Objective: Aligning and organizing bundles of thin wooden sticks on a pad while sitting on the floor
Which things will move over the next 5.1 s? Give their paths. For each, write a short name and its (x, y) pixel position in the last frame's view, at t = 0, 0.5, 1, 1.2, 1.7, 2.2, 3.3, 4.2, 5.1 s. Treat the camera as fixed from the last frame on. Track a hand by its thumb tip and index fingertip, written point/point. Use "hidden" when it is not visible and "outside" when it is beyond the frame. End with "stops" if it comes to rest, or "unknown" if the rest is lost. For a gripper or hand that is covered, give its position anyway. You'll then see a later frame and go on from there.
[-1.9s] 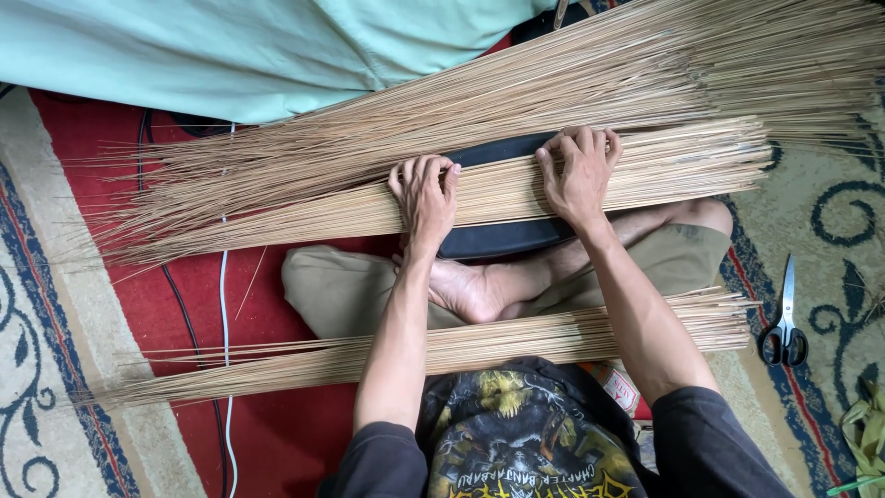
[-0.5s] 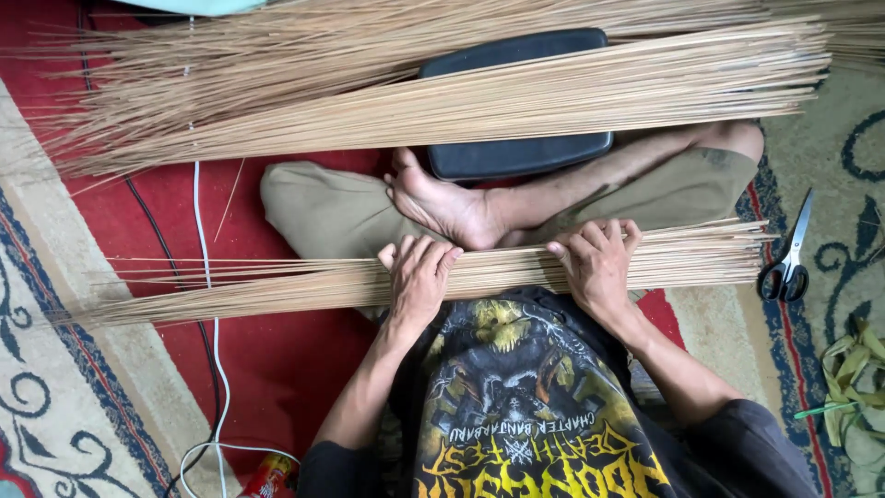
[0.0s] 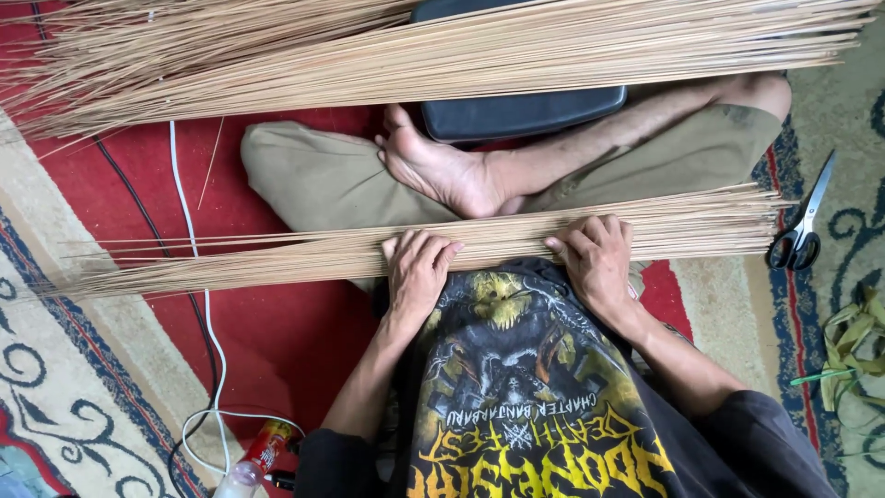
left hand: (466, 243)/(450, 248) (462, 244)/(444, 250) (457, 237)/(431, 226) (458, 236)/(436, 225) (474, 178)/(457, 170) (481, 46)/(466, 45) outside outside (459, 34)/(460, 26)
right hand: (544, 241)/(557, 243) (536, 237)/(557, 232) (529, 234)/(556, 230) (530, 234)/(550, 233) (541, 194)/(558, 196) (561, 55)/(578, 52) outside outside (586, 6)/(596, 7)

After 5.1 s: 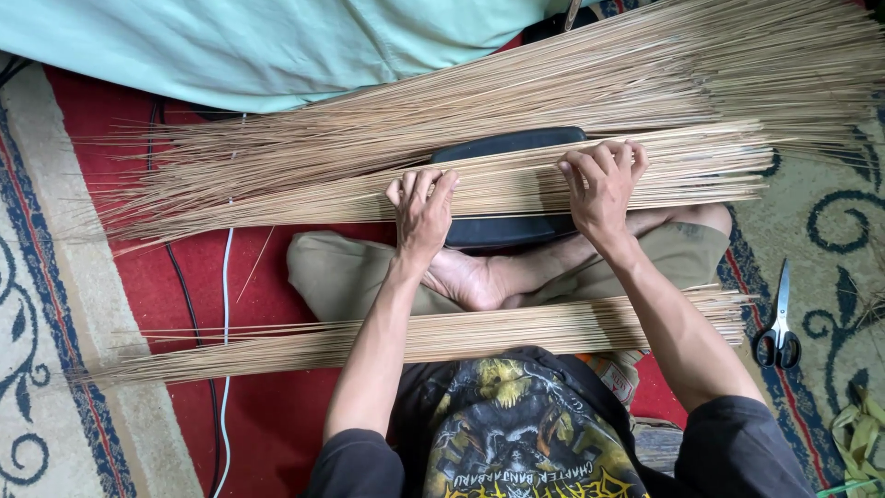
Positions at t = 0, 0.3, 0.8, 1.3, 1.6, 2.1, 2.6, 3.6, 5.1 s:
thin wooden stick: (473, 173) (467, 249) (477, 351) hidden hidden hidden hidden hidden hidden
left hand: (457, 181)/(458, 174) (452, 252)/(452, 247) (460, 360)/(458, 357) (454, 368)/(451, 366) (455, 368)/(456, 363) (462, 365)/(461, 361) (450, 362)/(449, 358) (464, 353)/(443, 330) (458, 181)/(456, 179)
right hand: (554, 159)/(563, 159) (549, 235)/(560, 233) (553, 349)/(563, 351) (549, 360)/(557, 357) (532, 362)/(540, 357) (501, 359)/(508, 358) (549, 317)/(556, 330) (520, 339)/(538, 332) (549, 168)/(550, 169)

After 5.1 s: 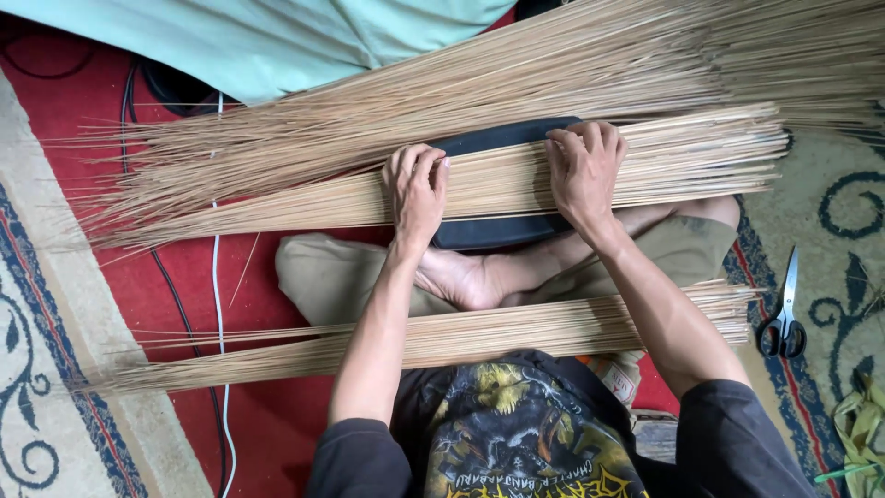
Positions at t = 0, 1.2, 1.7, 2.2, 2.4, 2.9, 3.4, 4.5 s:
thin wooden stick: hidden (475, 144) (478, 151) (480, 273) (478, 313) (485, 353) hidden hidden
left hand: (449, 158)/(446, 156) (457, 148)/(453, 147) (458, 159)/(453, 154) (456, 281)/(448, 274) (459, 320)/(451, 315) (469, 358)/(464, 356) (468, 360)/(464, 357) (460, 351)/(451, 351)
right hand: (548, 138)/(550, 139) (539, 130)/(546, 130) (544, 138)/(552, 139) (545, 265)/(552, 262) (544, 302)/(551, 299) (530, 349)/(539, 347) (525, 342)/(532, 346) (540, 344)/(542, 343)

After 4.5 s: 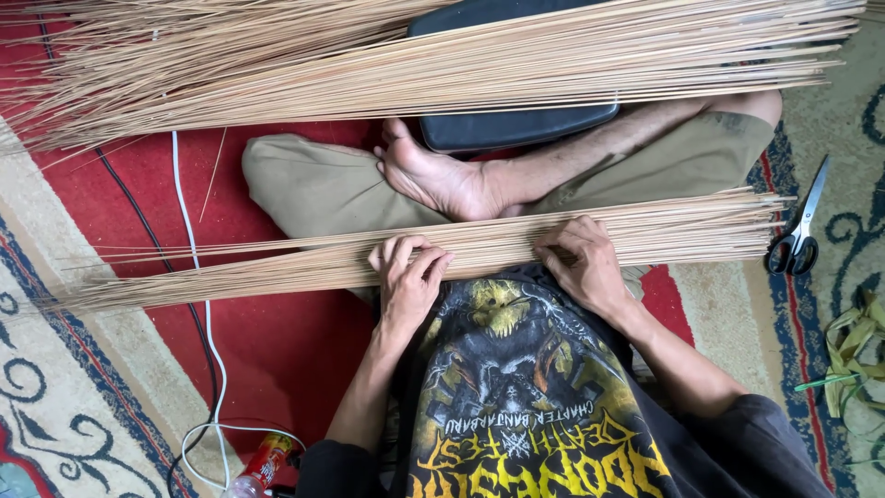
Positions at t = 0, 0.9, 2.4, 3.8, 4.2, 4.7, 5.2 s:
left hand: (455, 253)/(445, 254) (459, 250)/(439, 233) (468, 155)/(455, 132) (466, 16)/(459, 16) (467, 11)/(462, 10) (465, 13)/(464, 7) (463, 31)/(466, 21)
right hand: (538, 250)/(540, 248) (543, 252)/(547, 247) (529, 198)/(539, 172) outside outside outside (551, 7)/(555, 8)

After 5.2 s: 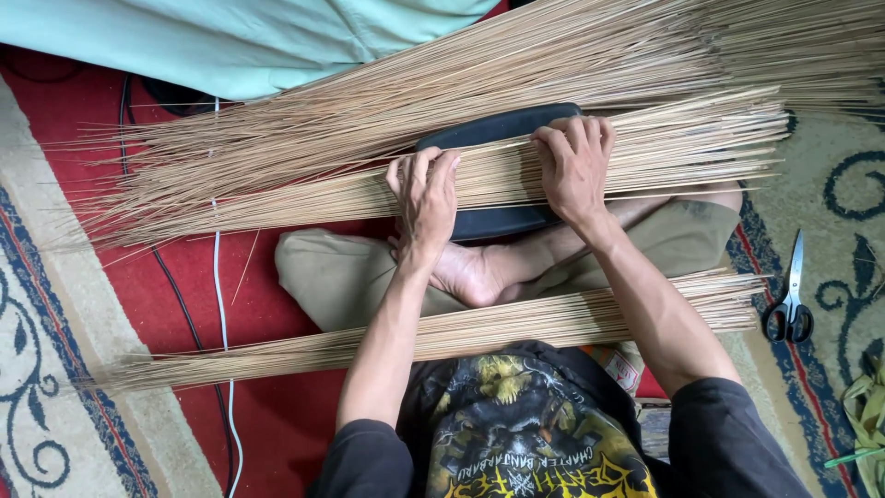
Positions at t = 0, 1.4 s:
thin wooden stick: (477, 149) (493, 367)
left hand: (456, 159)/(458, 151) (479, 367)/(478, 365)
right hand: (530, 136)/(534, 136) (528, 364)/(531, 355)

